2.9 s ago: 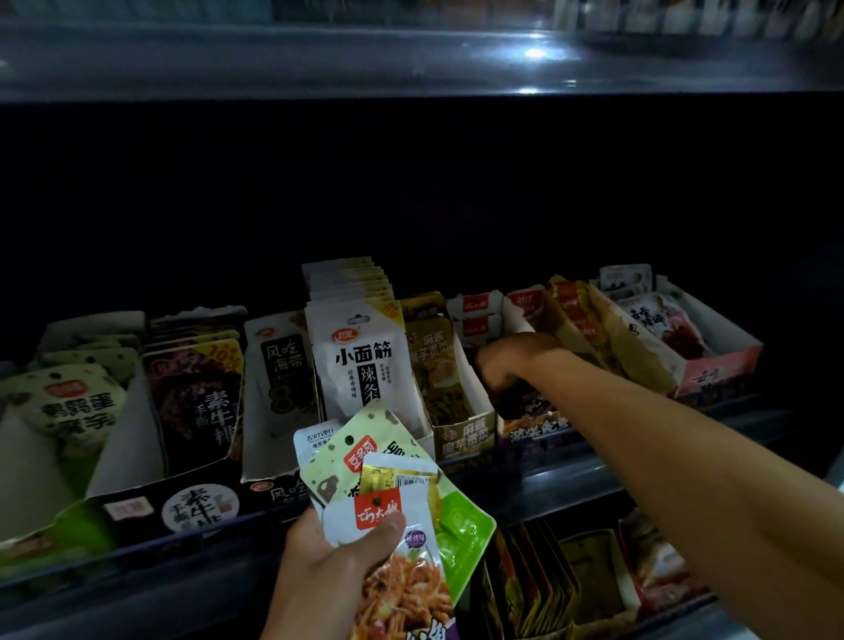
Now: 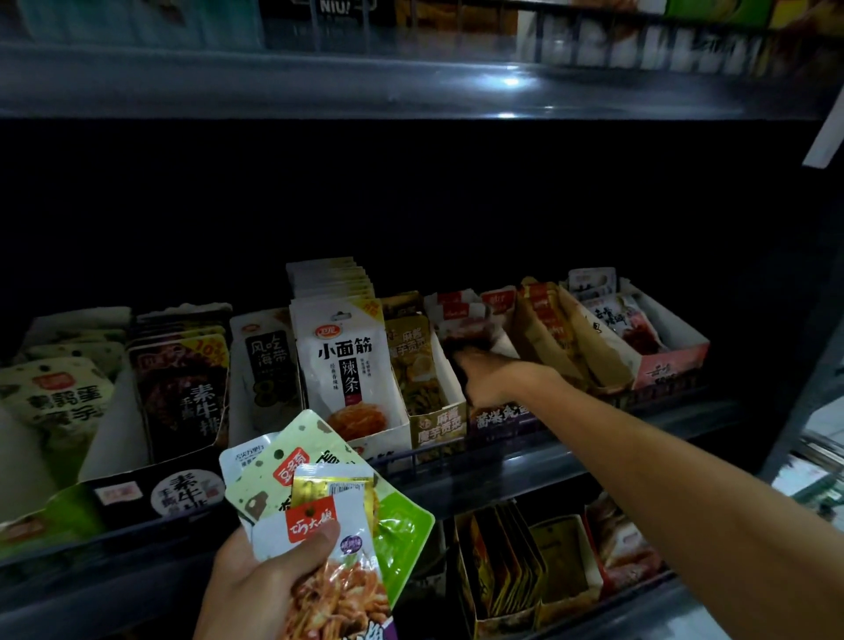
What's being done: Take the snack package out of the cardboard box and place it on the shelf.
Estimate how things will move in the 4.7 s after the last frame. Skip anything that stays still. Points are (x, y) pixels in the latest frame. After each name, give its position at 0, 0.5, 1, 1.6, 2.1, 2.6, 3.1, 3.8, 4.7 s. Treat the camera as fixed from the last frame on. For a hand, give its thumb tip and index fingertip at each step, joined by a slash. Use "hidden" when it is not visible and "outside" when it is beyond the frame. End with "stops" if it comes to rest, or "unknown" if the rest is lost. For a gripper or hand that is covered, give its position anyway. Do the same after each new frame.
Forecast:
green quail egg snack packet: hidden hidden (346, 528) outside (222, 575) outside (58, 425) stops
yellow konjac snack packet: hidden hidden (351, 522) outside (140, 604) outside outside hidden outside
white and teal snack packet: hidden hidden (237, 518) outside outside outside outside outside outside
right hand: (472, 387)/(460, 377) (477, 353)/(455, 350) (439, 508)/(437, 497) outside (241, 550)/(229, 534) (29, 381)/(51, 357) (88, 399)/(112, 386) outside (373, 627)/(360, 606)

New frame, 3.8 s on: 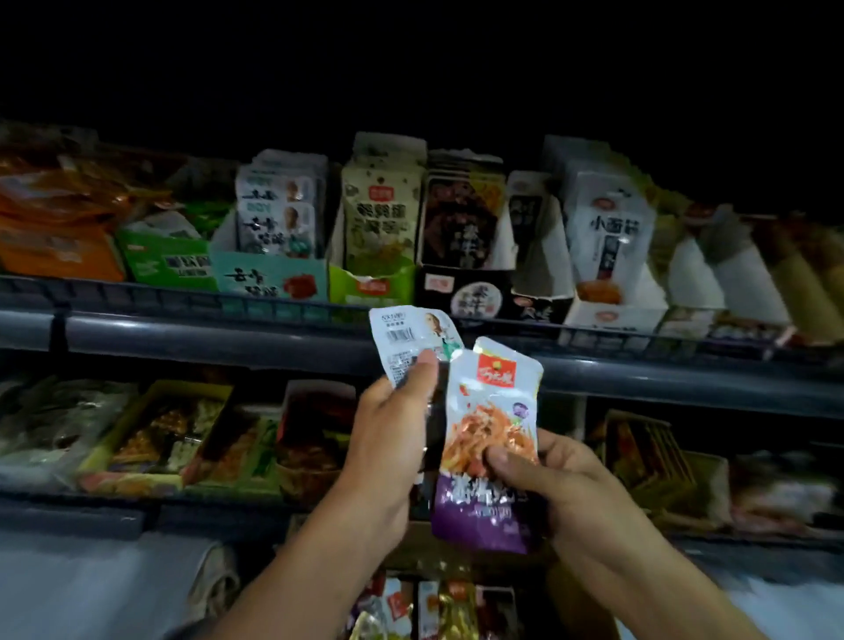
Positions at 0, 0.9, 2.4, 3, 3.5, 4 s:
purple and white squid snack packet: (488, 446) (644, 454) (785, 289) (785, 289) (785, 289) hidden
yellow konjac snack packet: hidden (504, 422) (664, 385) (674, 259) (686, 262) (686, 262)
white and teal snack packet: (415, 363) (569, 442) (654, 358) (633, 331) (652, 276) (452, 260)
left hand: (440, 356)/(448, 364) (538, 414)/(533, 394) (679, 351)/(662, 332) (607, 306)/(615, 292) (615, 320)/(637, 272) (327, 292)/(288, 246)
right hand: (493, 464)/(477, 438) (648, 442)/(650, 422) (716, 357)/(707, 340) (702, 232)/(711, 209) (644, 312)/(625, 272) (452, 234)/(461, 225)

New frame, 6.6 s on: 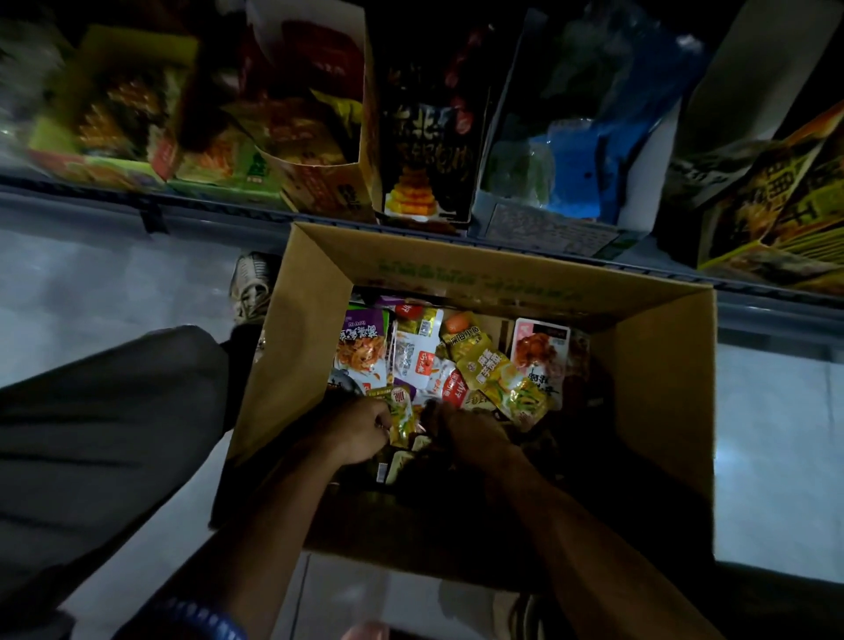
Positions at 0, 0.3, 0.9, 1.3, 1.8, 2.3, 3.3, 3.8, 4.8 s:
bunch of gold fish snack packets: (404, 417) (404, 430) (658, 260) (776, 230) (836, 222) (732, 244) (729, 135) (704, 126) outside
black vegetarian steak packet: hidden hidden (460, 443) (580, 531) (542, 450) (531, 461) (545, 432) (576, 410) (649, 471)
left hand: (383, 431)/(393, 429) (393, 414)/(405, 416) (667, 311)/(673, 178) outside/(841, 86) (714, 371)/(719, 240) (833, 318)/(614, 218) (795, 157)/(693, 140) (780, 114)/(705, 121) outside/(786, 113)
right hand: (447, 436)/(442, 411) (441, 443)/(441, 421) (645, 212)/(605, 180) outside/(766, 122) outside outside/(778, 175) (760, 198)/outside outside outside

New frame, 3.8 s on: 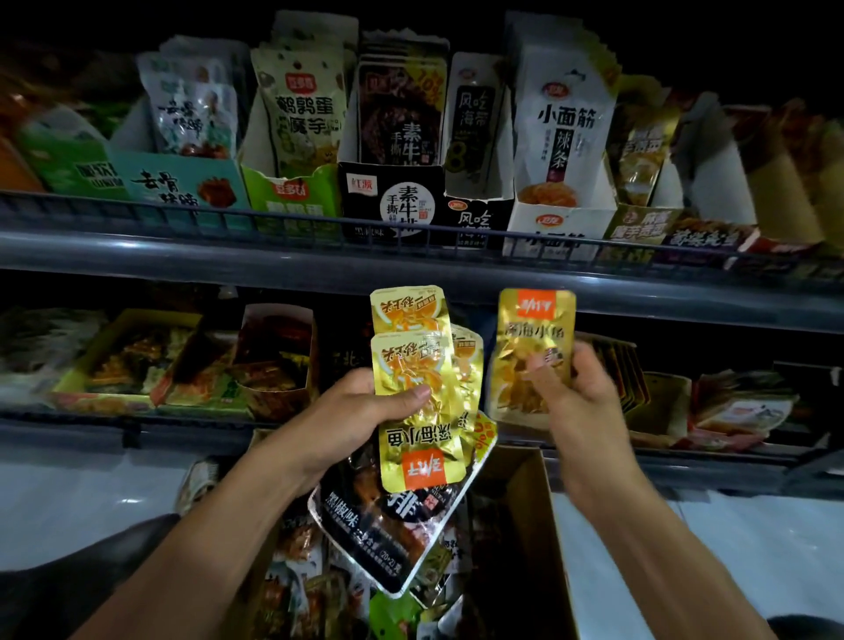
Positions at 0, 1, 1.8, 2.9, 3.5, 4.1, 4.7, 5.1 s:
bunch of gold fish snack packets: (425, 392) (472, 397) (457, 434) (479, 353) (461, 363) (453, 467) (455, 411) (455, 396)
black vegetarian steak packet: (396, 508) (423, 529) (381, 531) (443, 482) (432, 492) (369, 556) (406, 509) (444, 529)
left hand: (433, 393)/(429, 388) (440, 374)/(450, 386) (451, 378)/(450, 410) (454, 408)/(424, 376) (449, 401)/(415, 369) (458, 484)/(454, 440) (422, 383)/(445, 384) (439, 388)/(451, 400)
right hand: (523, 365)/(517, 346) (467, 395)/(471, 383) (454, 400)/(444, 390) (534, 329)/(490, 334) (562, 339)/(556, 329) (455, 456)/(452, 392) (458, 387)/(447, 368) (480, 374)/(472, 363)

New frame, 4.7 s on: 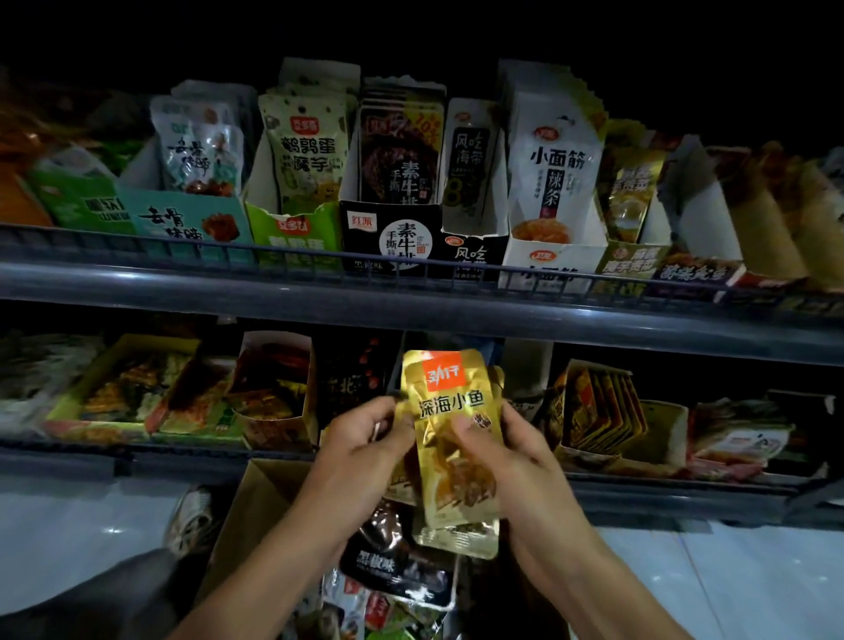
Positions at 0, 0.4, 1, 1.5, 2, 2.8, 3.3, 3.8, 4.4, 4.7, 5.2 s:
bunch of gold fish snack packets: (452, 446) (452, 430) (449, 424) (440, 458) (370, 412) (461, 414) (515, 387) (689, 346) outside (825, 223) (808, 228)
black vegetarian steak packet: (402, 548) (441, 569) (389, 552) (420, 569) (422, 439) (412, 532) (484, 480) (639, 448) (749, 377) (730, 371) (717, 354)
left hand: (419, 416)/(442, 418) (436, 422)/(448, 433) (450, 451)/(436, 440) (436, 408)/(445, 423) (370, 367)/(367, 377) (474, 454)/(458, 412) (438, 333)/(490, 349) (609, 284)/(619, 353) (733, 271)/(753, 328) (711, 280)/(729, 329) (663, 330)/(710, 299)
right hand: (455, 421)/(444, 402) (477, 409)/(469, 397) (469, 419)/(465, 398) (450, 427)/(436, 401) (449, 430)/(456, 370) (440, 435)/(446, 389) (512, 387)/(507, 373) (664, 361)/(651, 349) outside (834, 219)/outside (794, 264)/(776, 267)

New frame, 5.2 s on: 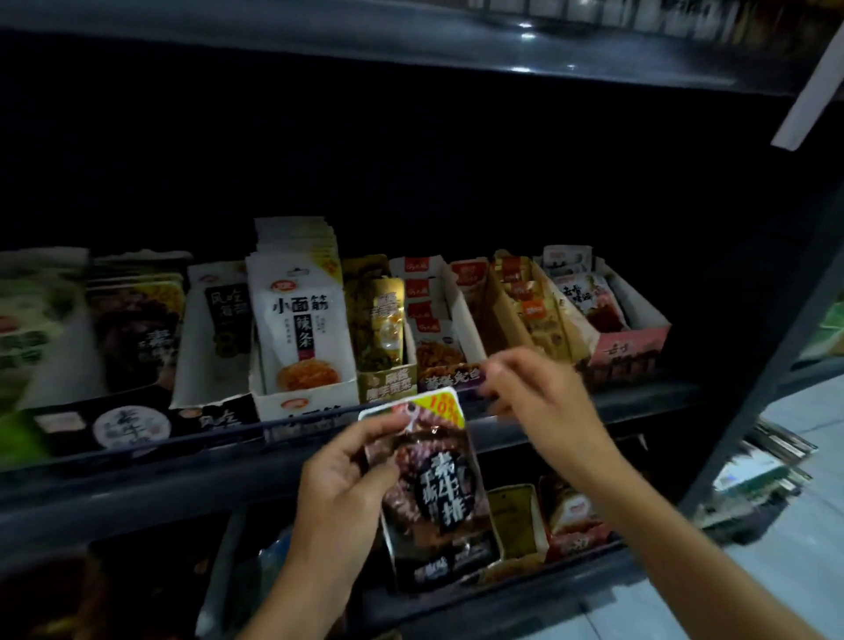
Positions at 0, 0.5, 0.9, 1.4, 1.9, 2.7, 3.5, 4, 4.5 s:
black vegetarian steak packet: (430, 488) (286, 549) (118, 392) (139, 341) (93, 346) stops
left hand: (397, 466)/(418, 430) (252, 567)/(262, 510) outside outside outside outside outside outside outside
right hand: (490, 373)/(482, 376) (306, 530)/(290, 520) (182, 351)/(178, 342) (163, 319)/(180, 299) (136, 577)/(145, 526) outside outside outside outside

